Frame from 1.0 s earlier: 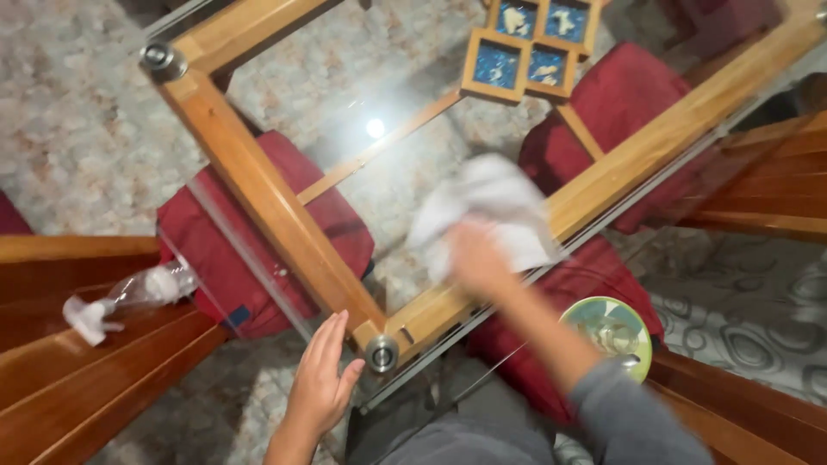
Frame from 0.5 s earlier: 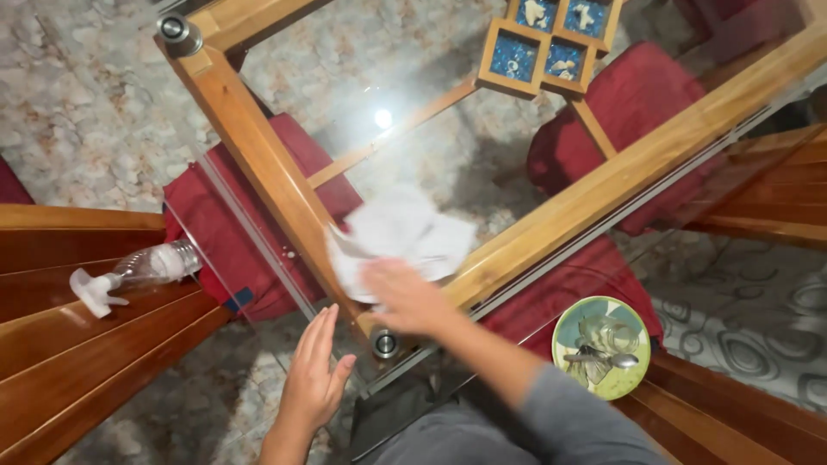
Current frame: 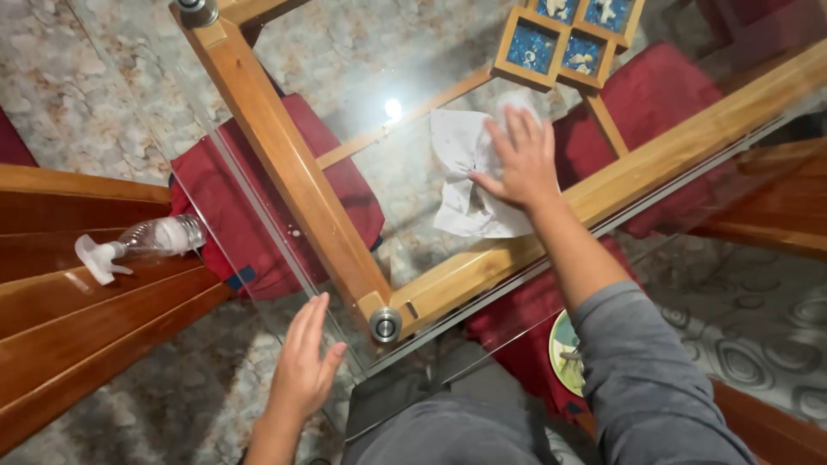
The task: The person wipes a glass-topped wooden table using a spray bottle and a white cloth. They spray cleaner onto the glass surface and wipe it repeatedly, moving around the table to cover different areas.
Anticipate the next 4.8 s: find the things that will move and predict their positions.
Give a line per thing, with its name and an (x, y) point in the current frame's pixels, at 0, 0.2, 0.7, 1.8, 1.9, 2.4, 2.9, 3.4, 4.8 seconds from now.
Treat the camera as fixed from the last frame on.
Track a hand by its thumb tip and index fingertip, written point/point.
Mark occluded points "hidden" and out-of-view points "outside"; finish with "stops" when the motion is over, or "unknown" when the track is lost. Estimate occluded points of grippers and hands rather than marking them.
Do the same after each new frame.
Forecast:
white cloth: (485, 172) (447, 244) (534, 210) (589, 182) (491, 221) (580, 223) (427, 315) (395, 330) (403, 274)
left hand: (346, 346)/(326, 300) (344, 346)/(326, 300) (347, 358)/(325, 310) (346, 405)/(329, 357) (347, 401)/(328, 352) (342, 401)/(322, 350) (323, 398)/(303, 350) (285, 388)/(269, 340) (251, 404)/(245, 344)
right hand: (467, 176)/(481, 128) (416, 242)/(426, 191) (495, 208)/(523, 176) (518, 183)/(550, 147) (424, 260)/(431, 203) (518, 225)/(552, 196) (415, 334)/(422, 297) (339, 385)/(344, 331) (421, 279)/(418, 248)

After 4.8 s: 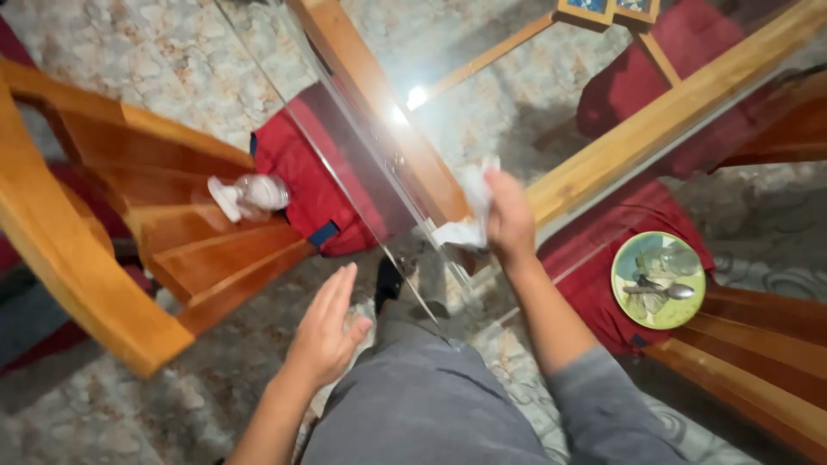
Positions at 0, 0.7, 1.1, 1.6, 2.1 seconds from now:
white cloth: (472, 207) (384, 216) (465, 139) (467, 199) (415, 158)
left hand: (368, 321)/(352, 272) (370, 290)/(346, 220) (281, 163)/(269, 102) (301, 123)/(284, 66) (323, 106)/(298, 46)
right hand: (488, 210)/(484, 179) (382, 230)/(397, 190) (436, 152)/(492, 128) (452, 201)/(483, 173) (409, 179)/(421, 144)

